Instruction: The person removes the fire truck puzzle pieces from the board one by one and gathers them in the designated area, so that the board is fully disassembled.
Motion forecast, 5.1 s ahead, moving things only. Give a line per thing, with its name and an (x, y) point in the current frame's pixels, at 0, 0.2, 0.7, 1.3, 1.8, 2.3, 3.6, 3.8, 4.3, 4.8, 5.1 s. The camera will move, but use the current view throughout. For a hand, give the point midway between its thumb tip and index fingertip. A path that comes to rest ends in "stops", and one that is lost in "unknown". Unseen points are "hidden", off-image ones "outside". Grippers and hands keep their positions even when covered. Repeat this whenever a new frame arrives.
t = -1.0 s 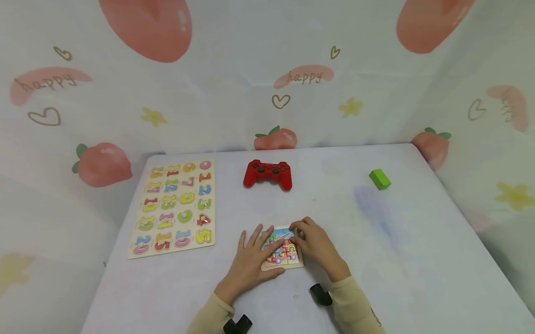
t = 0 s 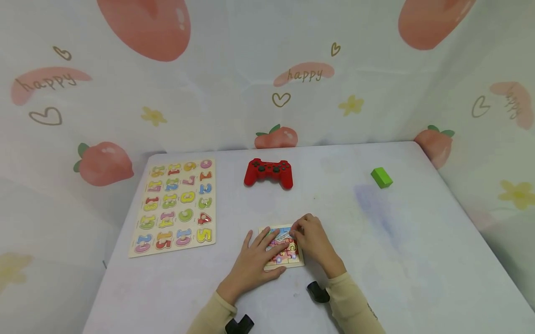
blue sky and ladder corner puzzle piece: (288, 232) (288, 232) (289, 232) (288, 232) (305, 227) (344, 229) stops
right hand: (289, 234) (288, 232) (287, 233) (287, 230) (305, 222) (343, 224) (334, 219) (310, 232) (291, 246) stops

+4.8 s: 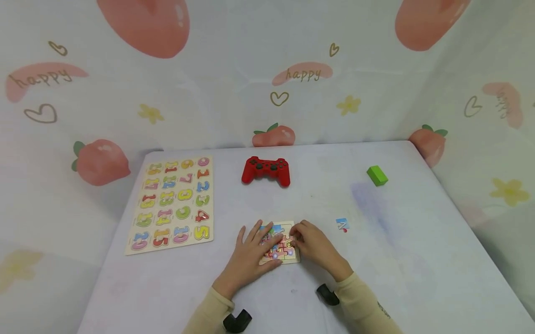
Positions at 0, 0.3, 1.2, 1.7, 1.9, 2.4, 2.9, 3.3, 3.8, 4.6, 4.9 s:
red puzzle piece with yellow hose: (288, 241) (287, 242) (287, 243) (287, 243) (287, 243) (309, 239) (347, 241) stops
left hand: (280, 252) (285, 263) unknown
right hand: (290, 242) (289, 242) (288, 237) (288, 236) (289, 236) (312, 232) (349, 236) (348, 234) (349, 241) (319, 247) (291, 255)

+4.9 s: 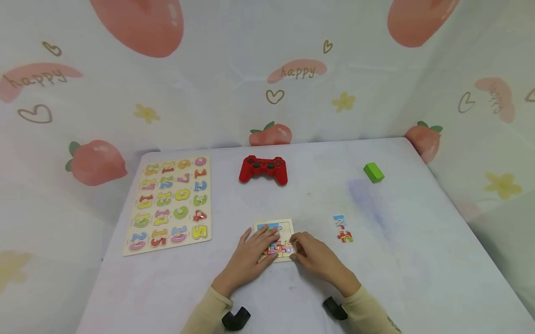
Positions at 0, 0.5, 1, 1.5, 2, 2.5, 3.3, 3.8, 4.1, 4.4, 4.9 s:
red and yellow corner puzzle piece with wheel: (288, 250) (287, 250) (286, 249) (292, 249) (345, 254) (354, 256) stops
right hand: (289, 252) (288, 253) (289, 249) (295, 246) (347, 252) (357, 253) (355, 255) (325, 245) (297, 238) (280, 229) (278, 233)

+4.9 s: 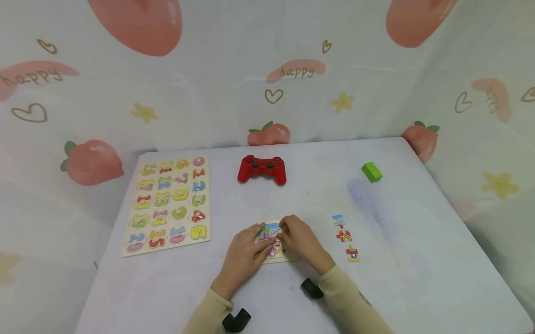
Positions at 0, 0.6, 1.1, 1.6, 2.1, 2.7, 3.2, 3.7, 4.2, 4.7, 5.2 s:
blue and green edge puzzle piece: (273, 227) (272, 227) (274, 227) (313, 221) (321, 221) stops
right hand: (277, 233) (278, 229) (282, 226) (320, 220) (327, 218) (323, 223) (326, 214) (288, 226) (267, 234) stops

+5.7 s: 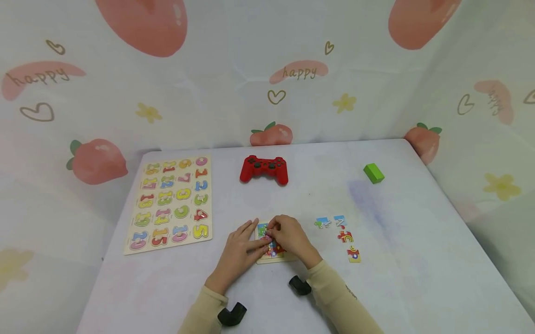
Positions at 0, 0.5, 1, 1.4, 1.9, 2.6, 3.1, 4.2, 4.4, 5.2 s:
green tree corner puzzle piece: (263, 229) (268, 226) (299, 222) (307, 226) stops
red puzzle piece with blue window: (274, 244) (274, 244) (274, 244) (274, 244) (274, 244) (274, 244) (274, 244) (275, 242) (276, 242) (310, 238)
right hand: (265, 233) (272, 229) (304, 227) (312, 230) (312, 228) (304, 228) (277, 244) (278, 237) (278, 237) (312, 232)

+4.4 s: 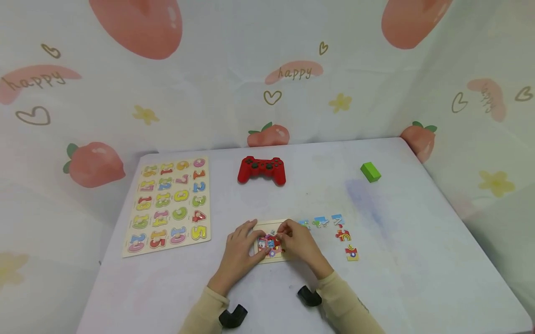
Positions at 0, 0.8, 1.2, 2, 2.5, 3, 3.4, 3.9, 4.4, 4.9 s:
red puzzle piece with blue window: (273, 241) (307, 237) (324, 239) stops
right hand: (276, 236) (310, 232) (328, 235) (325, 234) (324, 237) (306, 237) (275, 253) (275, 252) (276, 249) (281, 246)

